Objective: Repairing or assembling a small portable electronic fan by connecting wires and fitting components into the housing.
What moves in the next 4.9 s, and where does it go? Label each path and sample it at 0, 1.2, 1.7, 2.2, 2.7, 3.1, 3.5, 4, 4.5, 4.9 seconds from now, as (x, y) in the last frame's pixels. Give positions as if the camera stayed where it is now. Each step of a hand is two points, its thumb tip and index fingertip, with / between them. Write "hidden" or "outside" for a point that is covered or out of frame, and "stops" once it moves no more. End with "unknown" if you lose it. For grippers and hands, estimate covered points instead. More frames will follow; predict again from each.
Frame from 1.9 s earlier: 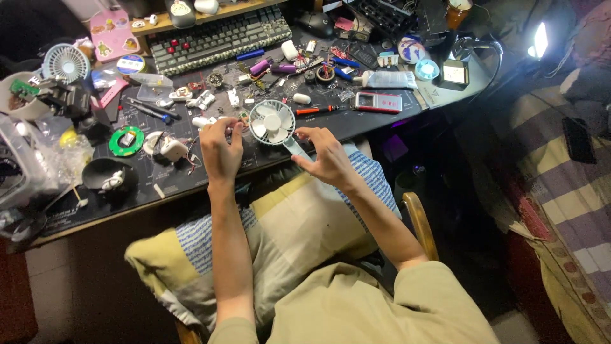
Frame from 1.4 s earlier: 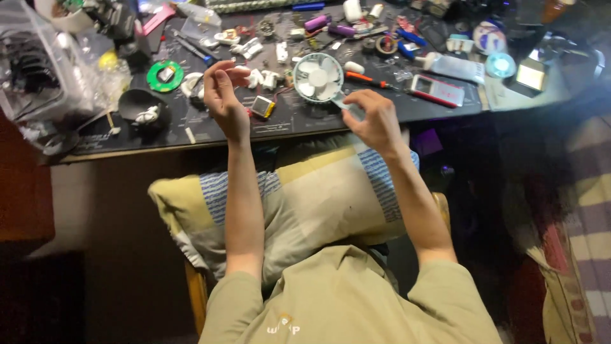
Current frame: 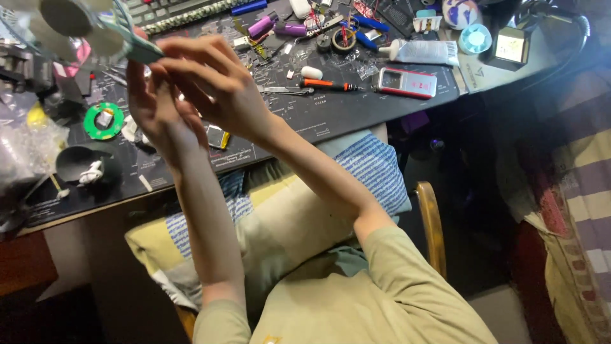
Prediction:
light blue handheld fan housing with white blades: (84, 24) (134, 57) (119, 74) (110, 66) (261, 78) (260, 75) (259, 63) stops
small green circuit board with wires and white plug: hidden hidden hidden hidden outside (248, 37) (173, 95) (77, 136) (151, 112) (227, 119)
left hand: (165, 69)/(134, 41) (196, 106)/(179, 90) (184, 108)/(157, 88) (178, 103)/(156, 79) (278, 126)/(269, 128) (273, 103)/(250, 85) (185, 96)/(180, 84) (70, 142)/(56, 131) (164, 111)/(160, 107) (234, 116)/(224, 116)
right hand: (169, 84)/(159, 62) (204, 104)/(185, 86) (251, 70)/(235, 42) (266, 24)/(272, 27) outside outside (219, 70)/(198, 45) (224, 127)/(224, 118) (232, 64)/(228, 72) (237, 53)/(234, 50)

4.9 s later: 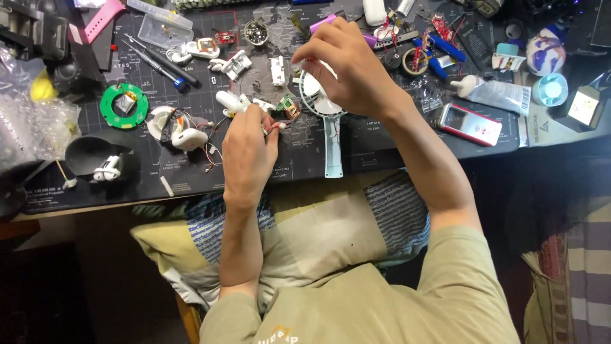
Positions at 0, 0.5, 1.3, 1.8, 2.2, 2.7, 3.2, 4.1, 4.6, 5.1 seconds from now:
small green circuit board with wires and white plug: (267, 129) (271, 130) (273, 128) (271, 129) (270, 128) (246, 125) (237, 137) (238, 142) (247, 144) (243, 148)
left hand: (275, 125)/(266, 127) (268, 130)/(271, 131) (273, 133)/(273, 129) (276, 129)/(273, 130) (276, 129)/(272, 129) (268, 114)/(255, 126) (270, 136)/(247, 144) (270, 128)/(247, 143) (272, 120)/(253, 142) (266, 122)/(251, 150)
right hand: (300, 63)/(298, 60) (300, 64)/(301, 56) (290, 127)/(294, 116) (292, 125)/(296, 118) (293, 126)/(296, 117) (276, 116)/(281, 105) (271, 124)/(276, 116) (292, 106)/(290, 109) (284, 103)/(296, 97) (312, 71)/(297, 76)

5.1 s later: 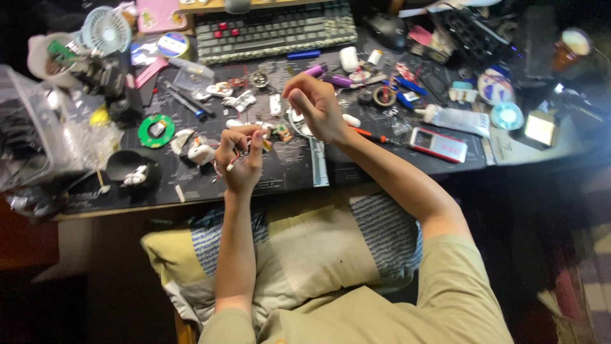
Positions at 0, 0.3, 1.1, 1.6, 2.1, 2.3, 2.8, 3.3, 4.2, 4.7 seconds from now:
small green circuit board with wires and white plug: (242, 150) (247, 150) (262, 144) (264, 146) (259, 150) (259, 150) (254, 143) (260, 141) (264, 149) (265, 149)
small silver pouch battery with yellow tape: (265, 145) (269, 141) (278, 131) (276, 127) hidden hidden hidden hidden (284, 125) (282, 124)
left hand: (260, 130)/(248, 152) (261, 128)/(251, 151) (281, 132)/(266, 143) (276, 131)/(269, 147) (270, 127)/(261, 145) (275, 128)/(263, 144) (259, 147)/(256, 135) (271, 146)/(258, 131) (272, 153)/(259, 139) (272, 152)/(266, 140)
right hand: (292, 91)/(284, 98) (258, 125)/(251, 118) (279, 100)/(269, 99) (282, 103)/(268, 103) (271, 115)/(261, 118) (269, 119)/(261, 114) (280, 117)/(276, 107) (287, 127)/(286, 126) (279, 138)/(276, 141) (276, 134)/(273, 140)

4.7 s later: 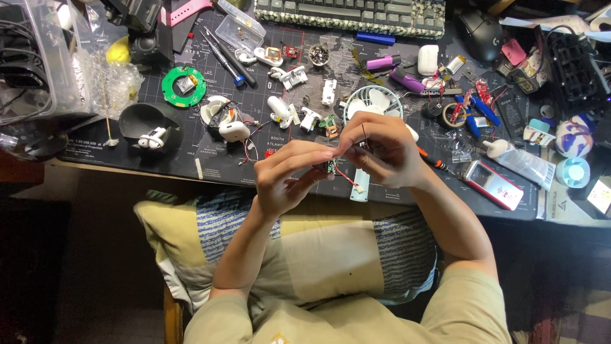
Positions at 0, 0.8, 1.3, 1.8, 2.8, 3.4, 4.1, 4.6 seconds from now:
small green circuit board with wires and white plug: (329, 166) (321, 146) (318, 153) (321, 153) (329, 150) stops
small silver pouch battery with yellow tape: (364, 146) hidden hidden (389, 171) hidden hidden hidden hidden
left hand: (336, 171)/(334, 156) (323, 154)/(322, 138) (313, 155)/(324, 141) (315, 159)/(325, 142) (325, 155)/(329, 140) stops
right hand: (343, 147)/(339, 154) (343, 159)/(336, 146) (349, 175)/(331, 160) (354, 167)/(359, 150) (351, 157)/(350, 160) (348, 159)/(349, 162) stops

